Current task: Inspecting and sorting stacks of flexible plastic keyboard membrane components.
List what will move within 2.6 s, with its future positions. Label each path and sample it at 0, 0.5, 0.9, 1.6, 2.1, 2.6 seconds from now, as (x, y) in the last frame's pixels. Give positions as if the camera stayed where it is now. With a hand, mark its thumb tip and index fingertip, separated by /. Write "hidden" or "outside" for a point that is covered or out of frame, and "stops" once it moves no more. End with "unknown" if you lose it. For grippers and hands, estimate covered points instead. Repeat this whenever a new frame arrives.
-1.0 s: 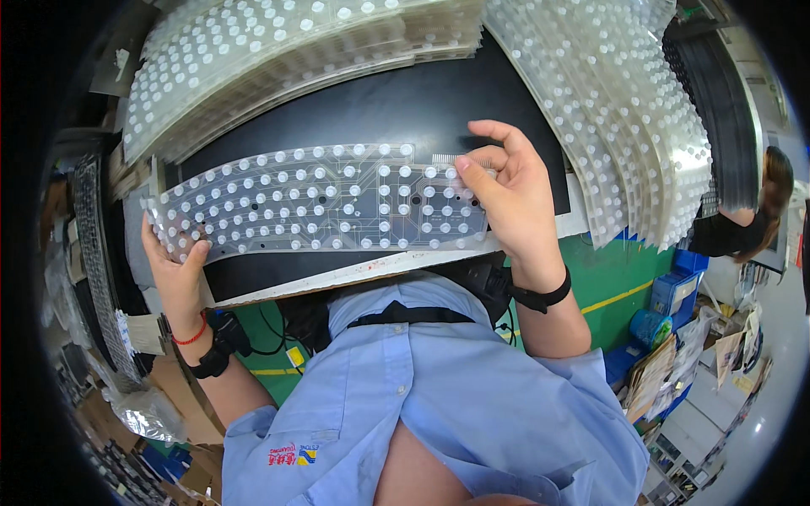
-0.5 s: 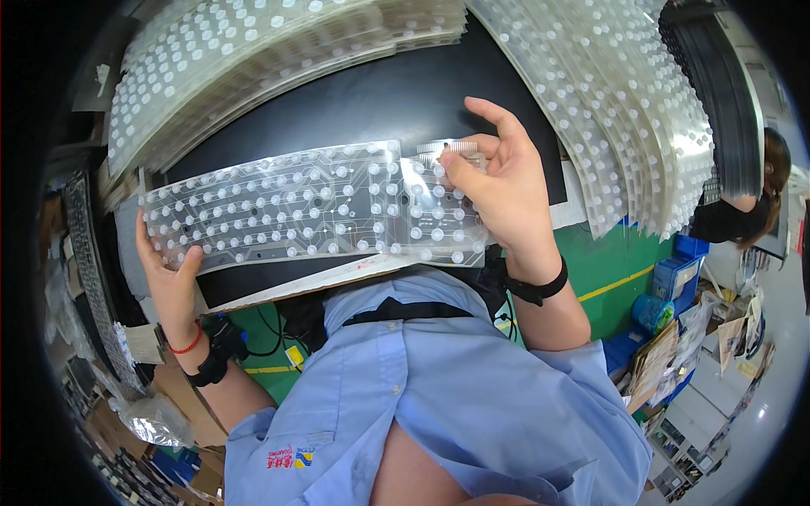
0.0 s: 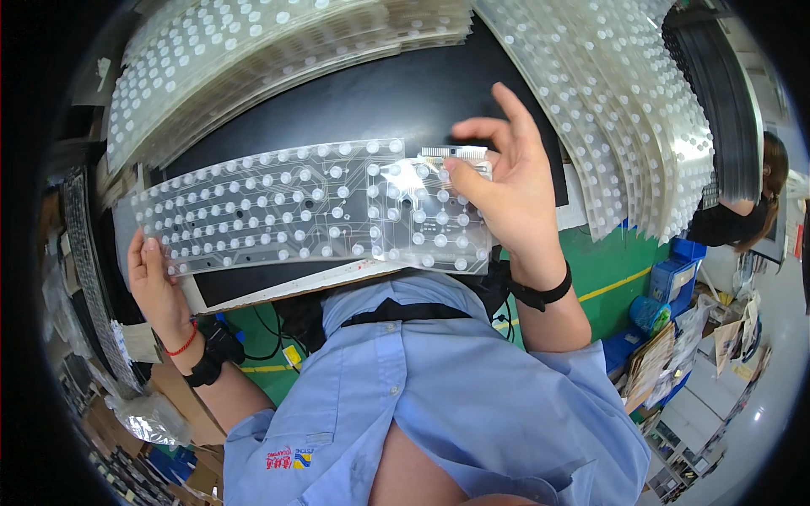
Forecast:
transparent keyboard membrane sheet: (308, 207) (292, 216) (294, 211) (301, 227) (320, 237) (299, 209)
left hand: (150, 238)/(147, 224) (150, 252)/(139, 242) (152, 248)/(139, 240) (183, 283)/(186, 251) (172, 270)/(175, 246) (158, 267)/(158, 245)
right hand: (449, 169)/(483, 102) (426, 170)/(497, 58) (425, 172)/(491, 57) (506, 220)/(473, 211) (503, 193)/(485, 198) (458, 166)/(453, 153)

